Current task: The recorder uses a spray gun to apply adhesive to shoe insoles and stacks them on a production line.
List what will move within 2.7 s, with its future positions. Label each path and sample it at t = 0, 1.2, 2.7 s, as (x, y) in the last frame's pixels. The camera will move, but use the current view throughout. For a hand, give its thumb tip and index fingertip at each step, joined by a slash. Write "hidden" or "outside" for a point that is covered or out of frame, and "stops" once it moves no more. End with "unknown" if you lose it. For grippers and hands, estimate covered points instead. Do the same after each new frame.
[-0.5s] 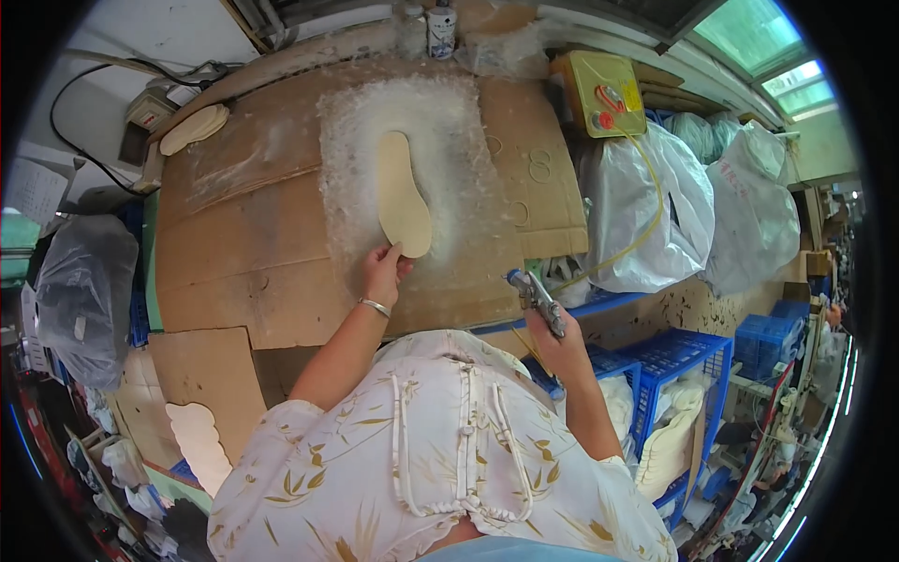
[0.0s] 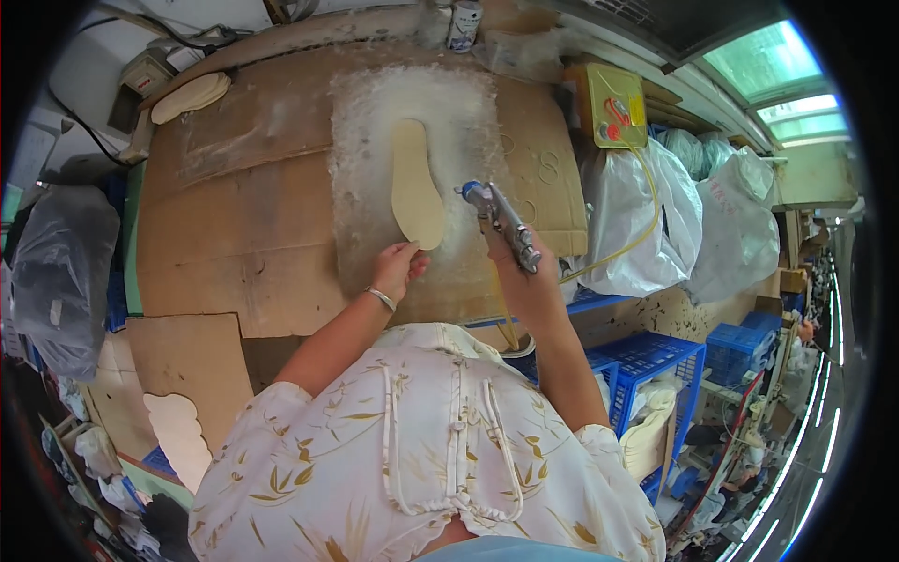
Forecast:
metal spray gun with blue nozzle: (501, 222) (504, 234) (495, 286)
right hand: (489, 244)/(494, 241) (496, 250)/(504, 253) (492, 304)/(502, 301)

